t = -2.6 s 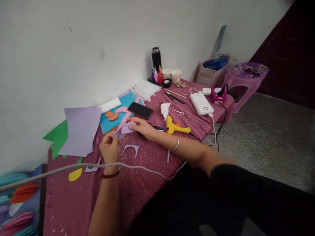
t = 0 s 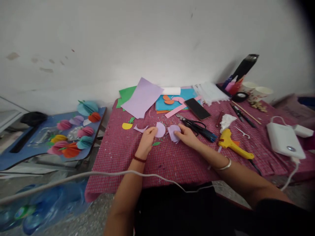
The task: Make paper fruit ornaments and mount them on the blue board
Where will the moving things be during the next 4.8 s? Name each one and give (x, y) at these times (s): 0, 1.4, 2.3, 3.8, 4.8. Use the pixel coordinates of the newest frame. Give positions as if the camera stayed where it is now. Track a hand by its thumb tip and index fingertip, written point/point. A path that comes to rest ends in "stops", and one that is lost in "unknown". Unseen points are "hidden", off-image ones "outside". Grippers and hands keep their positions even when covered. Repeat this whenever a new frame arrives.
stack of lavender paper half-round cutouts: (173, 133) (167, 133) (169, 138) (181, 126) (179, 126)
left hand: (159, 129)/(158, 133) (167, 135)/(163, 138) (169, 141)/(168, 136) (183, 123)/(179, 118) (178, 126)/(173, 130)
right hand: (174, 133)/(177, 133) (172, 138)/(172, 137) (171, 142)/(168, 137) (177, 124)/(176, 125) (181, 120)/(182, 127)

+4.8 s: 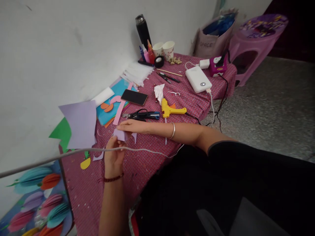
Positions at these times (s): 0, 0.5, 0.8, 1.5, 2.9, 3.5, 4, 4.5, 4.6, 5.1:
stack of lavender paper half-round cutouts: (119, 135) (125, 144) (125, 143) (125, 144) (130, 151) (125, 148) (123, 146) (120, 145) (121, 145) (124, 145)
left hand: (118, 136)/(118, 142) (126, 147)/(125, 146) (127, 146)/(127, 148) (125, 149)/(125, 154) (129, 150)/(133, 161) (122, 149)/(128, 159) (120, 148)/(127, 157) (117, 148)/(123, 156) (118, 148)/(124, 155) (122, 148)/(127, 154)
right hand: (115, 130)/(122, 134) (128, 145)/(127, 144) (128, 144)/(128, 144) (120, 146)/(124, 143) (122, 147)/(129, 146) (118, 149)/(127, 148) (118, 146)/(128, 145) (118, 138)/(129, 141) (119, 137)/(126, 140) (121, 141)/(126, 141)

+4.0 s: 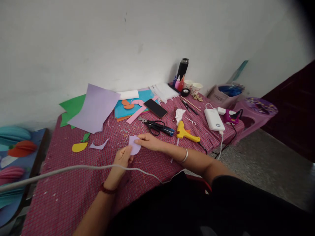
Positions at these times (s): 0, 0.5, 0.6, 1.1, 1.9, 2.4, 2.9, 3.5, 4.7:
stack of lavender paper half-round cutouts: (134, 145) (130, 142) (131, 143) (134, 144) (137, 152) (136, 151) stops
left hand: (131, 146)/(131, 157) (128, 144)/(129, 155) (128, 144)/(129, 154) (132, 146)/(132, 154) (137, 149)/(134, 156) (136, 149)/(132, 156) (136, 148)/(133, 155) (135, 147)/(134, 153) (137, 148)/(136, 152)
right hand: (134, 142)/(139, 146) (135, 135)/(141, 142) (135, 134)/(139, 140) (134, 139)/(137, 141) (132, 146)/(139, 149) (135, 138)/(141, 145) (137, 134)/(138, 143) (134, 141)/(137, 143) (135, 145)/(137, 148)

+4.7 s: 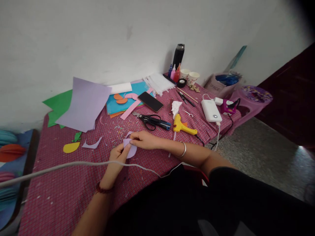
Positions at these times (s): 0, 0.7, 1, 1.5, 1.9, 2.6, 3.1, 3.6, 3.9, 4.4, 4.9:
left hand: (132, 145)/(131, 149) (132, 146)/(132, 150) (132, 146)/(132, 150) (135, 148)/(131, 156) (135, 149)/(129, 157) (134, 149)/(129, 157) (134, 149)/(130, 157) (133, 150)/(129, 157) (133, 150)/(130, 157) (134, 151)/(131, 156) (134, 151)/(132, 156)
right hand: (130, 143)/(132, 145) (130, 143)/(133, 145) (131, 144)/(132, 145) (130, 145)/(132, 147) (130, 146)/(133, 147) (130, 146)/(133, 148) (130, 147)/(133, 148) (131, 148)/(133, 149) stops

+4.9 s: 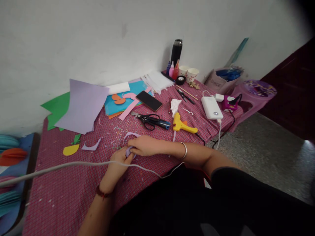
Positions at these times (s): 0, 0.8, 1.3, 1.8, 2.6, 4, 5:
stack of lavender paper half-round cutouts: (129, 151) (126, 150) (122, 148) (122, 148) (124, 144) (128, 142) (127, 160)
left hand: (133, 152)/(132, 157) (131, 149)/(131, 153) (128, 147)/(126, 150) (129, 147)/(127, 156) (126, 146)/(126, 145) (128, 146)/(126, 144) (132, 157)/(129, 152)
right hand: (130, 150)/(131, 149) (129, 148)/(129, 148) (129, 144)/(130, 144) (128, 145)/(129, 145) (130, 143)/(129, 143) (133, 144)/(131, 141) (126, 159)/(131, 157)

